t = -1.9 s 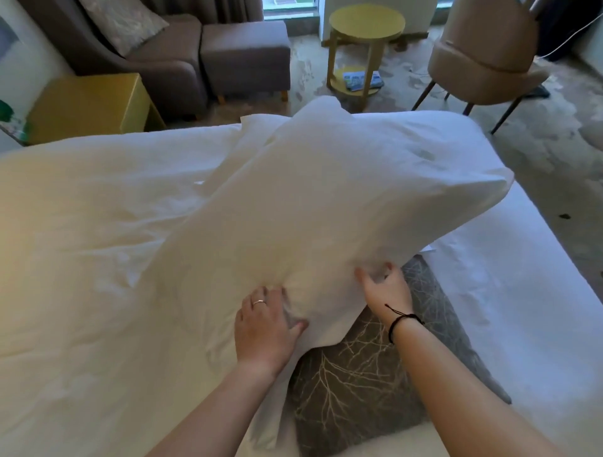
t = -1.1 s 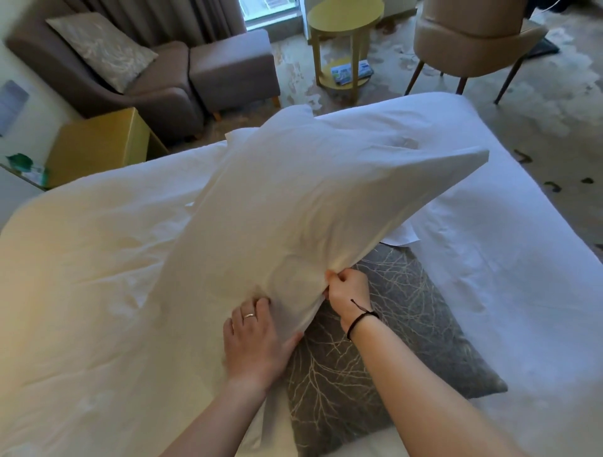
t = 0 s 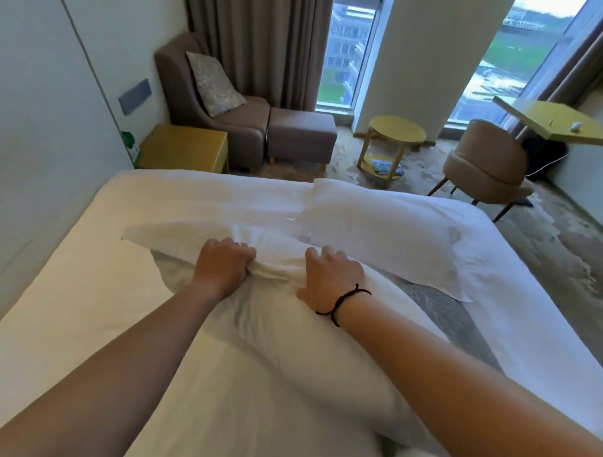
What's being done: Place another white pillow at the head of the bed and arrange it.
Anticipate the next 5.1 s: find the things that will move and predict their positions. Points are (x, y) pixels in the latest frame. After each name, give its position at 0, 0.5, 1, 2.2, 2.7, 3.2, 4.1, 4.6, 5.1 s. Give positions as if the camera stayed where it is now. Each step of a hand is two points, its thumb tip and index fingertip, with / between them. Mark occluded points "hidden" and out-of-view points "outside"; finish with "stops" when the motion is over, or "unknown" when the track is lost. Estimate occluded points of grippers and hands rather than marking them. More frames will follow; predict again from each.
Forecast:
large white pillow: (297, 316) (298, 367) (289, 351) (194, 383) (205, 380) (199, 380) (164, 344) (64, 275) (84, 254)
left hand: (244, 265)/(244, 265) (205, 378)/(198, 359) (246, 410)/(249, 444) (56, 356)/(59, 386) (51, 424)/(47, 425) (34, 455)/outside outside outside outside
right hand: (306, 282)/(314, 267) (247, 358)/(239, 343) (230, 373)/(206, 402) (146, 290)/(149, 300) (142, 353)/(127, 326) (119, 372)/(129, 348) (89, 252)/(91, 259) outside outside

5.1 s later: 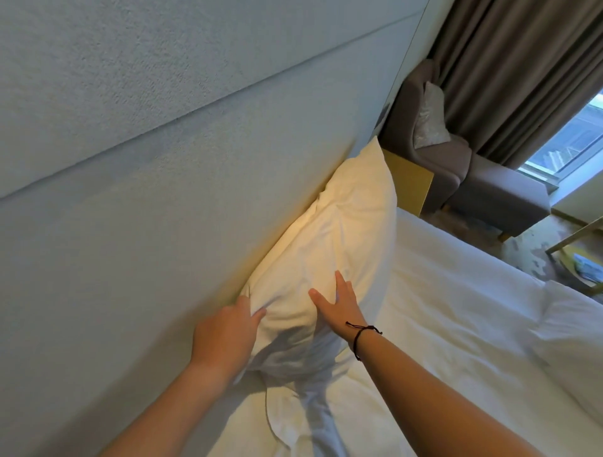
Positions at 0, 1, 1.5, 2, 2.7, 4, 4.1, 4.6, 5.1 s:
large white pillow: (320, 273) (291, 271) stops
smaller white pillow: (575, 344) (575, 344) (575, 344) (575, 344) outside (547, 436) (548, 439) outside outside
left hand: (264, 303)/(246, 315) (430, 394)/(426, 372) outside/(531, 435) (501, 410)/(488, 385) (478, 395)/(473, 370) (483, 362)/(452, 342) (485, 366)/(444, 341) outside/(519, 445) outside
right hand: (309, 289)/(335, 270) (494, 438)/(500, 422) outside (568, 449)/(568, 423) (546, 350)/(548, 347) (530, 406)/(530, 380) (526, 412)/(527, 383) outside outside

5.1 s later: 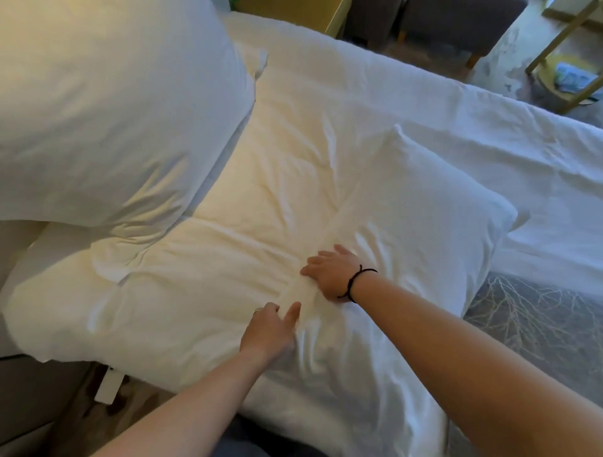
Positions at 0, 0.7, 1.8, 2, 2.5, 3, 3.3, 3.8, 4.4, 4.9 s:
smaller white pillow: (396, 287) (380, 271) (337, 272) (333, 269) (328, 257) (257, 135) (241, 134) (244, 144) (220, 151) (220, 151)
left hand: (297, 302)/(280, 316) (288, 248)/(254, 270) (233, 303)/(224, 273) (241, 293)/(234, 262) (185, 276)/(167, 288) (66, 151)/(56, 184) (106, 174)/(117, 176) (92, 170)/(80, 193) (227, 251)/(229, 220) (386, 358)/(386, 324)
right hand: (323, 279)/(301, 270) (346, 209)/(345, 216) (419, 287)/(411, 232) (422, 273)/(415, 249) (414, 222)/(420, 234) outside (146, 139)/(204, 127) (125, 127)/(194, 126) (232, 282)/(259, 257) (473, 453)/outside

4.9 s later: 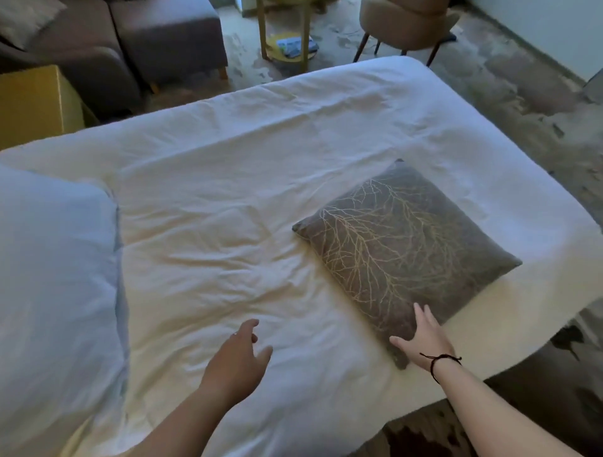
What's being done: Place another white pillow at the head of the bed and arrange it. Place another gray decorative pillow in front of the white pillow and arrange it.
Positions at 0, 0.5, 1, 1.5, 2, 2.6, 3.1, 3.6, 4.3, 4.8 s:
gray branch-patterned cushion: (400, 250) (404, 246) (377, 268) (219, 323) (237, 347) (47, 256) (49, 266) (45, 258) (47, 252) (47, 252)
left hand: (269, 344)/(257, 318) (279, 351)/(268, 329) (271, 333)/(260, 324) (132, 347)/(118, 361) (161, 371)/(135, 409) outside outside outside outside outside
right hand: (389, 337)/(419, 303) (398, 336)/(410, 305) (324, 324)/(328, 326) (77, 444)/(85, 440) (208, 320)/(145, 314) outside outside outside outside outside

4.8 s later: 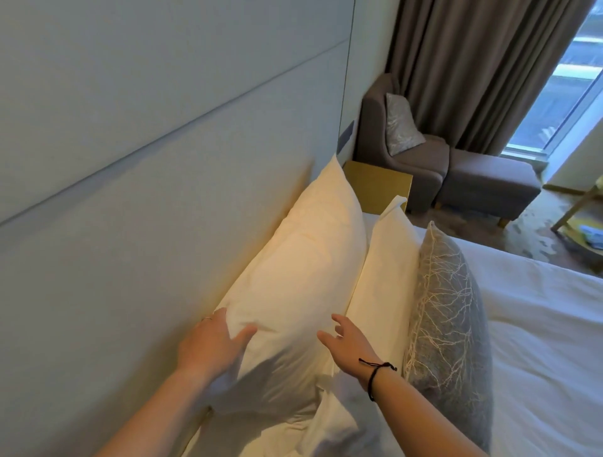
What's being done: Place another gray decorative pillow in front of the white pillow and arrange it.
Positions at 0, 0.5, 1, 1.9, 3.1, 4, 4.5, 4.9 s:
large white pillow: (292, 292) (296, 289) (293, 289) (282, 298) (301, 278) (296, 275) (279, 298) (279, 298)
smaller white pillow: (382, 306) (382, 306) (382, 306) (382, 306) (382, 306) (382, 306) (376, 306) (370, 320)
left hand: (256, 323)/(229, 313) (256, 306)/(248, 317) (262, 315)/(242, 338) (188, 336)/(172, 358) (293, 223)/(294, 219) (295, 202)/(298, 197) (359, 356)/(355, 343) (353, 344)/(346, 356)
right hand: (318, 329)/(332, 312) (296, 293)/(333, 306) (291, 287)/(316, 294) (246, 318)/(269, 284) (330, 249)/(348, 239) (343, 282)/(348, 272) (362, 341)/(362, 319) (363, 396)/(388, 376)

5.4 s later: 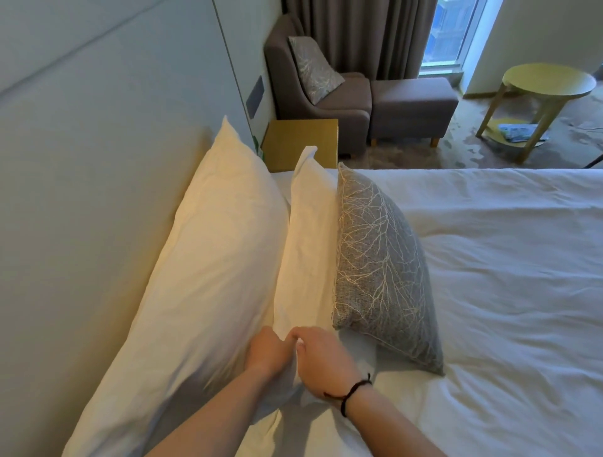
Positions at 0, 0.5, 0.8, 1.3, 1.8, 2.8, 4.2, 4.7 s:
smaller white pillow: (309, 278) (319, 281) (327, 282) (315, 306) (302, 319) (316, 288) (305, 267) (309, 244)
gray branch-patterned cushion: (383, 269) (383, 269) (383, 269) (383, 269) (383, 269) (383, 269) (372, 261) (380, 282)
left hand: (290, 330)/(273, 339) (287, 347)/(275, 347) (293, 334)/(287, 342) (270, 359)/(258, 381) (226, 414)/(213, 443) (286, 297)/(287, 297) (330, 175)/(323, 158) (369, 248)/(347, 264)
right hand: (299, 343)/(287, 332) (285, 279)/(279, 282) (301, 267)/(299, 267) (281, 281)/(281, 284) (269, 283)/(277, 284) (294, 264)/(294, 253) (338, 208)/(356, 189) (403, 259)/(413, 259)

